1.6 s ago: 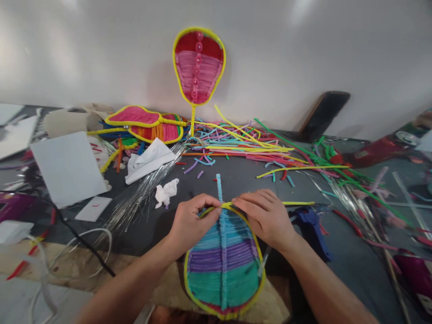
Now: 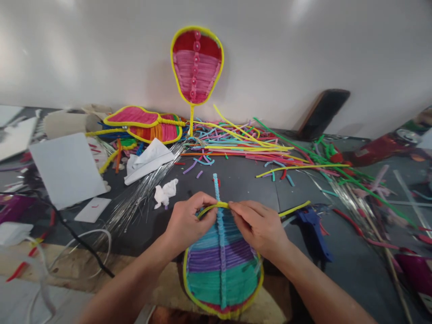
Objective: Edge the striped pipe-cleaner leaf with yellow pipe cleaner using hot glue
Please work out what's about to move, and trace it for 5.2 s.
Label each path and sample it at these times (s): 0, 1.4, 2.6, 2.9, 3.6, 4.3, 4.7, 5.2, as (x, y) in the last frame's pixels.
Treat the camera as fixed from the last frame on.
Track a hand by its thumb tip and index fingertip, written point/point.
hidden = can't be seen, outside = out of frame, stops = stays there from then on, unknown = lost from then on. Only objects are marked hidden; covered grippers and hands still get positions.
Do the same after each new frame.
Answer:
left hand: (212, 209)/(216, 207) (222, 205)/(220, 205) (220, 201)/(215, 202) (212, 192)/(215, 204) (216, 203)/(210, 187) (212, 202)/(209, 200) stops

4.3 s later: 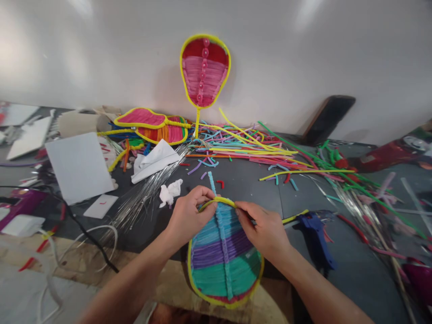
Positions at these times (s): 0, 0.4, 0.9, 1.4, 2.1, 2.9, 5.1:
teal and purple striped pipe-cleaner leaf: (225, 251) (225, 251) (225, 251) (227, 262) (229, 265) (228, 274) (226, 304)
long yellow pipe cleaner: (263, 216) (264, 216) (265, 217) (267, 221) (269, 226) (268, 224) (273, 235)
blue hot glue gun: (315, 233) (315, 233) (315, 233) (315, 233) (315, 233) (315, 233) (417, 245)
left hand: (216, 203)/(213, 200) (217, 203)/(214, 199) (215, 202)/(213, 201) (219, 209)/(220, 210) (222, 213)/(224, 212) (225, 210)/(227, 205) (224, 230)/(230, 222)
right hand: (240, 209)/(232, 206) (241, 209)/(233, 205) (240, 209)/(233, 205) (236, 213)/(230, 203) (236, 213)/(228, 214) (237, 217)/(227, 217) (392, 247)/(364, 243)

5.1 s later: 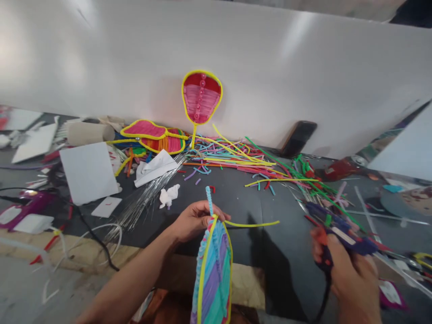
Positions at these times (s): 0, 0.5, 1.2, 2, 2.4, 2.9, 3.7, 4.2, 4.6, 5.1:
teal and purple striped pipe-cleaner leaf: (214, 272) (213, 276) (213, 279) stops
long yellow pipe cleaner: (248, 225) (230, 227) (227, 225) (239, 223) (242, 220) (242, 220) (243, 220) stops
blue hot glue gun: (341, 230) (271, 240) (265, 240) (286, 218) stops
right hand: (328, 233)/(315, 233) (266, 250)/(264, 219) (258, 250)/(258, 222) (257, 229)/(241, 222) (238, 229)/(216, 226) (237, 222)/(226, 214) (227, 223)/(216, 224) (221, 227)/(217, 227) (223, 224)/(218, 229) (222, 231)/(217, 228)

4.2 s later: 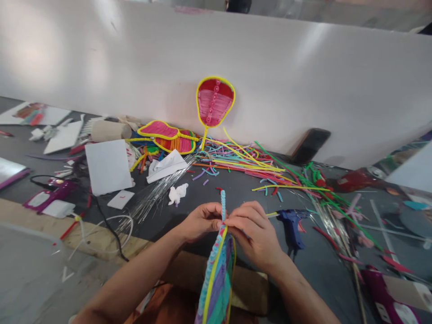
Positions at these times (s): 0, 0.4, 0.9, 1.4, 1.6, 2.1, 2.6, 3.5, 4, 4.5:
teal and purple striped pipe-cleaner leaf: (217, 277) (218, 276) (218, 276) (217, 274) (218, 274) (225, 258) (228, 259) stops
left hand: (223, 225)/(225, 221) (225, 226)/(224, 221) (223, 226)/(225, 220) (222, 225)/(226, 220) (222, 220)/(227, 218) (216, 228)/(213, 204) (217, 222)/(220, 221) (222, 214)/(220, 222) (219, 213)/(216, 226) (225, 218)/(221, 227)
right hand: (228, 225)/(224, 225) (230, 223)/(225, 227) (229, 230)/(224, 226) (234, 230)/(234, 202) (232, 228)/(230, 205) (239, 222)/(237, 204) (242, 225)/(241, 208) stops

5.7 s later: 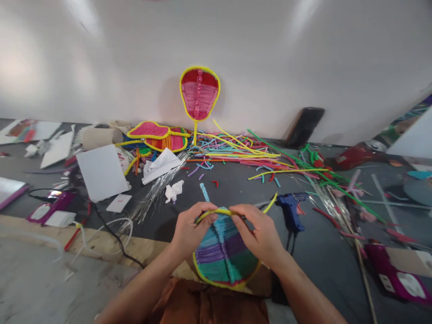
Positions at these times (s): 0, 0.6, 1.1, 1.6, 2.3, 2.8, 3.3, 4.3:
teal and purple striped pipe-cleaner leaf: (224, 249) (221, 245) (220, 246) (219, 248) (218, 252) (215, 254) (216, 259) (217, 266)
long yellow pipe cleaner: (246, 216) (237, 216) (235, 217) (250, 228) (254, 233) (286, 255) (266, 218) (273, 217)
blue hot glue gun: (291, 208) (291, 208) (291, 208) (291, 208) (291, 208) (291, 205) (283, 210) (260, 227)
left hand: (214, 213)/(217, 211) (206, 208)/(206, 206) (204, 210)/(217, 205) (215, 208)/(219, 217) (219, 211)/(218, 216) (211, 212)/(211, 215) (211, 218)/(213, 220) (213, 224)/(223, 220)
right hand: (235, 216)/(228, 211) (235, 219)/(228, 212) (233, 221)/(224, 214) (232, 224)/(229, 217) (240, 222)/(236, 211) (287, 209)/(294, 200) unknown

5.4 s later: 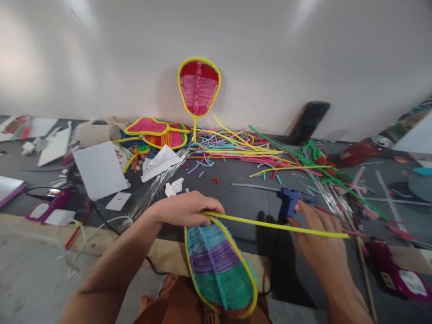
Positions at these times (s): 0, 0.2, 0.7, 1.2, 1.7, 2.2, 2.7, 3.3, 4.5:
long yellow pipe cleaner: (275, 226) (278, 226) (289, 261) (285, 279) (269, 278) (270, 281) (271, 280) (272, 280) (266, 278)
left hand: (210, 224)/(223, 221) (214, 226)/(227, 220) (212, 224)/(222, 222) (214, 224)/(221, 226) (207, 219)/(219, 218) (209, 216)/(218, 222) (217, 221)/(223, 227) (216, 222)/(221, 227) (206, 225)/(213, 221)
right hand: (286, 218)/(291, 203) (252, 235)/(248, 213) (239, 239)/(231, 234) (238, 251)/(230, 238) (235, 256)/(229, 240) (236, 255)/(228, 240) (236, 251)/(229, 239) stops

